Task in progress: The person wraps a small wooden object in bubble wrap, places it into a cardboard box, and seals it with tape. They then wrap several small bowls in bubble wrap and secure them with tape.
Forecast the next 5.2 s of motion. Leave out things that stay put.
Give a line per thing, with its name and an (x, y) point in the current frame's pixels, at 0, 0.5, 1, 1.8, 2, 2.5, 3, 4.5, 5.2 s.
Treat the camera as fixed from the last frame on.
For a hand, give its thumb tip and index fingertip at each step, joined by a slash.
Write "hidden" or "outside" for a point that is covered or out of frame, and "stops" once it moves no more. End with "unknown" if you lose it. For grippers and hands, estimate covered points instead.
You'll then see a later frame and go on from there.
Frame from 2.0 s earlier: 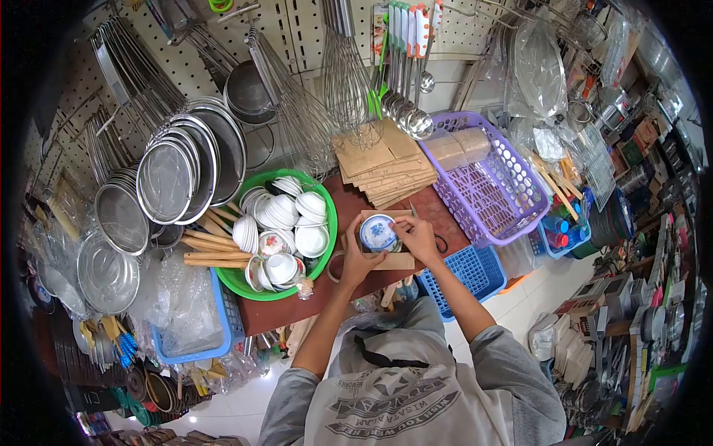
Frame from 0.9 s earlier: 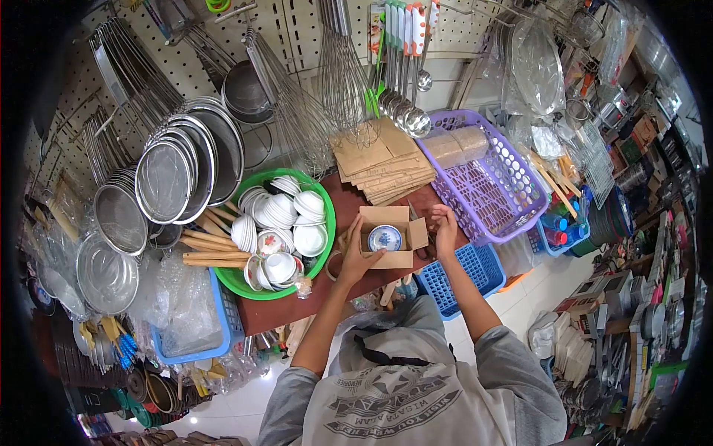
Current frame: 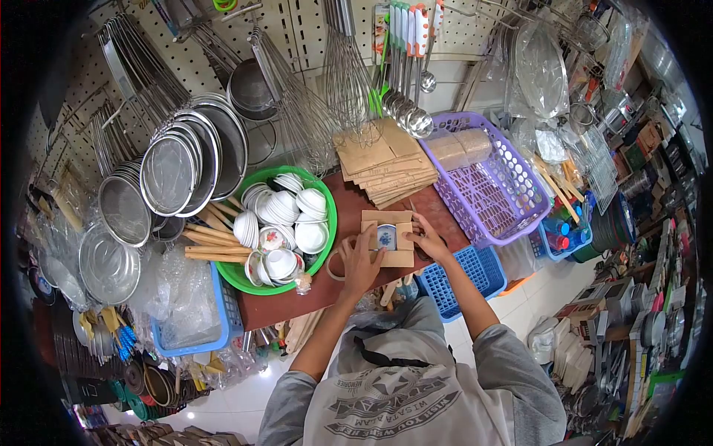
roll of clear tape: (340, 264) (340, 264) (340, 264) (340, 264) (340, 264) (340, 264) (340, 264) (341, 247) (295, 246)
left hand: (388, 254)/(371, 227) (376, 247)/(361, 223) (373, 242)/(364, 235) (388, 243)/(372, 224) (386, 242)/(372, 223) (385, 243)/(373, 228) (346, 291)/(344, 283) (341, 256)/(325, 240) (266, 243)/(275, 234)
right hand: (403, 235)/(408, 212) (406, 234)/(405, 214) (409, 235)/(408, 229) (394, 249)/(408, 243) (393, 248)/(401, 242) (395, 248)/(401, 229) (370, 278)/(365, 273) (351, 256)/(345, 268) (296, 254)/(294, 262)

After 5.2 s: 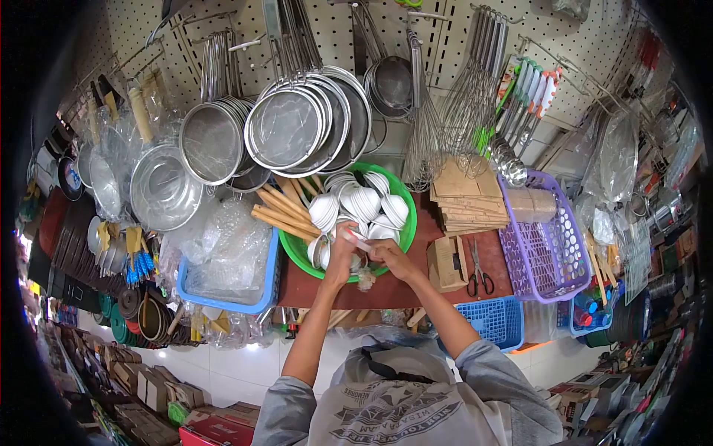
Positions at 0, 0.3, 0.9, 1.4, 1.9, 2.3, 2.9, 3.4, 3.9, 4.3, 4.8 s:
left hand: (349, 231)/(358, 226) (345, 229)/(352, 223) (352, 233)/(359, 221) (352, 233)/(360, 225) (344, 228)/(353, 219) (354, 232)/(357, 221) (335, 226)/(355, 221) (332, 229)/(349, 224) (334, 232)/(356, 231) (335, 232)/(351, 228) (345, 232)/(352, 228)
right hand: (372, 251)/(367, 258) (374, 249)/(373, 261) (378, 251)/(381, 260) (378, 248)/(380, 258) (375, 247)/(378, 259) (377, 244)/(378, 255) (374, 253)/(375, 261) (369, 256)/(370, 265) (367, 260)/(365, 268) (369, 258)/(370, 266) (373, 250)/(378, 259)

